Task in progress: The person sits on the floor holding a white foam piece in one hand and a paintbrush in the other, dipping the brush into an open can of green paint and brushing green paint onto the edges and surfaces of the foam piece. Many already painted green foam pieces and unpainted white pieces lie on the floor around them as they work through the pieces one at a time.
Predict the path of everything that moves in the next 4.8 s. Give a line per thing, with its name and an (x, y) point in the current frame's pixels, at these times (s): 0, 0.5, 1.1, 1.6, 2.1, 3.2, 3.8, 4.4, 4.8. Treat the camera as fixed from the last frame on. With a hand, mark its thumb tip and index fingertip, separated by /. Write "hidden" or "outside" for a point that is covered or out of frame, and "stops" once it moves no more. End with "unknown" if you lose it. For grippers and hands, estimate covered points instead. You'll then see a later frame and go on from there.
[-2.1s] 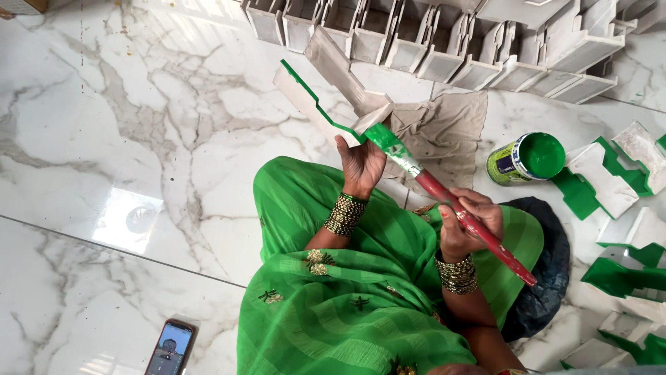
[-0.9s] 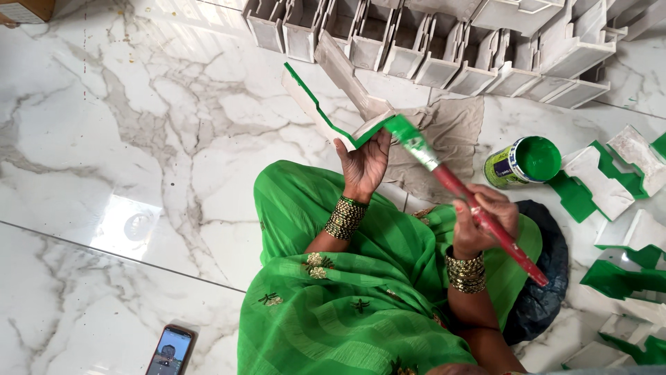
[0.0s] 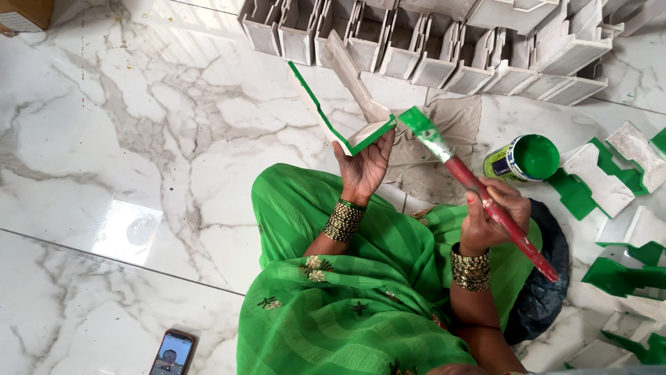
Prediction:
white U-shaped foam piece with green edges: (342, 99) (342, 97) (348, 96) (358, 96) (369, 98) (396, 111) (401, 112) stops
red-handled paintbrush: (479, 193) (478, 198) (480, 188) (494, 179) (514, 191) (529, 196) (554, 214) (531, 209) (520, 216)
left hand: (333, 142)/(377, 122) (332, 142)/(377, 123) (334, 138)/(382, 122) (335, 130)/(390, 124) (341, 131)/(393, 126) (351, 127)/(392, 130) (352, 131)/(390, 130) (356, 129)/(394, 128) (355, 130)/(400, 133)
right hand: (470, 193)/(496, 193) (471, 198)/(496, 197) (474, 185)/(499, 184) (490, 181)/(515, 174) (505, 188)/(531, 186) (515, 191)/(538, 188) (534, 202)/(559, 204) (514, 201)/(541, 198) (496, 210)/(527, 209)

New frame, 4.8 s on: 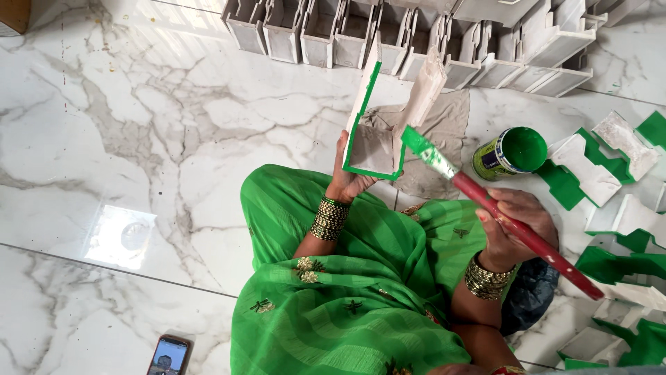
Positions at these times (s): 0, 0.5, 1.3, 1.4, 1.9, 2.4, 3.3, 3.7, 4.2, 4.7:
white U-shaped foam piece with green edges: (387, 112) (385, 115) (388, 112) (388, 113) (392, 113) (391, 112) (395, 116) (395, 114) (394, 114) (402, 118)
red-handled paintbrush: (503, 214) (504, 206) (520, 203) (503, 198) (498, 190) (490, 190) (510, 185) (553, 190) (525, 187) (543, 190)
left hand: (340, 131)/(386, 133) (339, 129)/(386, 130) (345, 126)/(393, 133) (346, 126)/(395, 136) (349, 127)/(397, 138) (348, 126)/(396, 133) (351, 126)/(398, 135) (349, 126)/(397, 136) (348, 126)/(395, 135) (354, 129)/(392, 134)
right hand: (479, 209)/(509, 207) (486, 206)/(515, 201) (506, 203)/(538, 202) (488, 198)/(516, 195) (480, 191)/(510, 194) (472, 187)/(501, 189) (500, 189)/(531, 188) (543, 195)/(573, 193) (515, 194)/(546, 199) (534, 191)/(563, 189)

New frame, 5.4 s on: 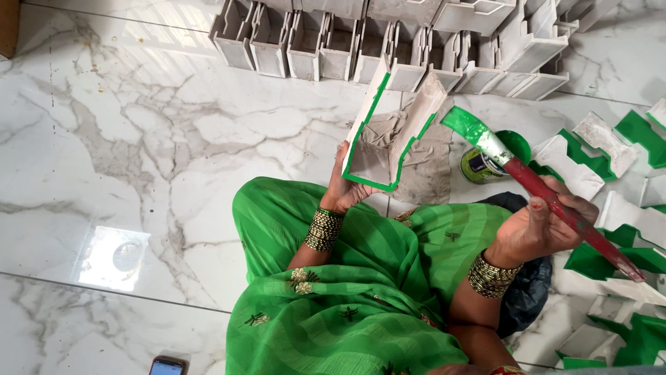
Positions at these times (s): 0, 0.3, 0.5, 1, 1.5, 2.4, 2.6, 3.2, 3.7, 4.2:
white U-shaped foam piece with green edges: (390, 129) (392, 130) (393, 131) (397, 131) (399, 133) (396, 131) (387, 125) (371, 122) (385, 124) (392, 126)
red-handled paintbrush: (543, 196) (543, 193) (550, 198) (543, 210) (542, 207) (567, 202) (553, 201) (530, 198) (518, 188) (529, 194)
left hand: (342, 141)/(381, 146) (343, 143)/(375, 148) (344, 143)/(377, 148) (348, 144)/(372, 147) (351, 146)/(375, 152) (348, 145)/(368, 142) (342, 141)/(372, 143) (333, 138)/(376, 141) stops
right hand: (538, 198)/(569, 200) (539, 195)/(569, 198) (549, 201)/(581, 207) (534, 211)/(567, 214) (538, 209)/(568, 214) (565, 208)/(596, 211) (552, 204)/(581, 207) (522, 197)/(550, 194) (513, 187)/(540, 187) (521, 193)/(550, 191)

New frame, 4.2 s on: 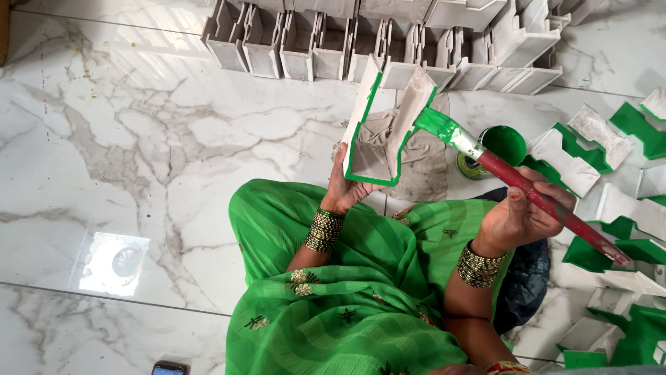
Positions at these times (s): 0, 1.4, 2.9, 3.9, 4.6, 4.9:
white U-shaped foam piece with green edges: (386, 125) (378, 115) (391, 129) (399, 131) stops
red-handled paintbrush: (523, 190) (576, 202) (474, 216) (470, 220) (465, 215) (461, 214)
left hand: (340, 144)/(374, 144) (375, 162)/(327, 123) (383, 168)/(349, 137) (385, 170)/(352, 142) stops
right hand: (515, 189)/(544, 186) (591, 213)/(614, 210) (462, 208)/(487, 212) (460, 211)/(486, 215) (447, 205)/(472, 207) (442, 208)/(468, 212)

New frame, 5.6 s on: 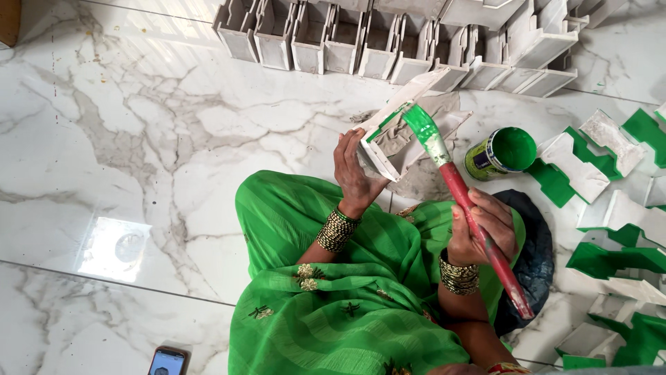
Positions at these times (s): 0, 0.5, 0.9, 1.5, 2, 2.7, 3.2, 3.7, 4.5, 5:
white U-shaped foam piece with green edges: (408, 125) (410, 128) (404, 126) (410, 128) (409, 128) (410, 126) (414, 127) (419, 130) stops
red-handled paintbrush: (469, 211) (467, 210) (468, 209) (468, 208) (459, 201) (495, 197) (503, 195) (507, 194) (503, 189) (515, 190)
right hand: (455, 202)/(479, 210) (453, 199)/(476, 209) (452, 190)/(471, 200) (453, 197)/(475, 203) (442, 190)/(463, 200) (484, 188)/(505, 199) (491, 187)/(516, 193) (499, 185)/(523, 194) (490, 178)/(514, 185) (502, 178)/(526, 185)

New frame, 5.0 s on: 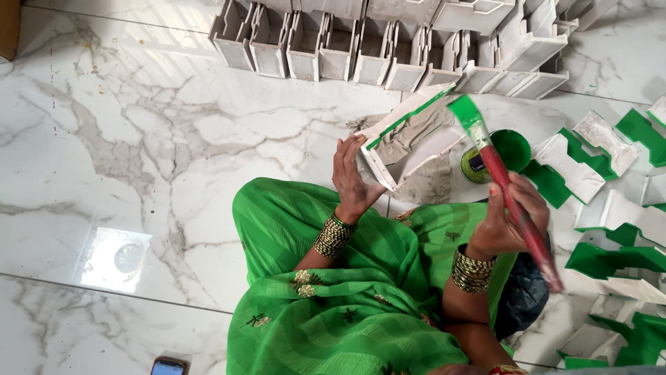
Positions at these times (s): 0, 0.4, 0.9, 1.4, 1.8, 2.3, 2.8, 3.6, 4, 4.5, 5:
white U-shaped foam piece with green edges: (414, 134) (416, 138) (415, 138) (413, 133) (418, 138) (415, 138) (416, 143) (419, 143) (412, 134) (410, 136) (398, 138)
red-handled paintbrush: (508, 194) (505, 188) (508, 188) (510, 188) (514, 184) (515, 188) (519, 189) (522, 192) (539, 194) (581, 208) (590, 214)
left hand: (397, 174)/(360, 140) (400, 177)/(366, 142) (399, 177)/(367, 143) (393, 172)/(360, 139) (399, 178)/(368, 142) (399, 176)/(366, 141) (401, 181)/(375, 144) (400, 180)/(375, 143) (398, 169)/(359, 134) (398, 175)/(358, 127) (368, 175)/(366, 142)
right hand: (494, 182)/(518, 188) (489, 178)/(514, 185) (495, 180)/(518, 185) (495, 174)/(518, 180) (500, 173)/(522, 179) (499, 179)/(521, 184) (505, 179)/(528, 186) (510, 185)/(534, 194) (528, 185)/(555, 191) (575, 191)/(588, 194) (603, 222)/(613, 214)

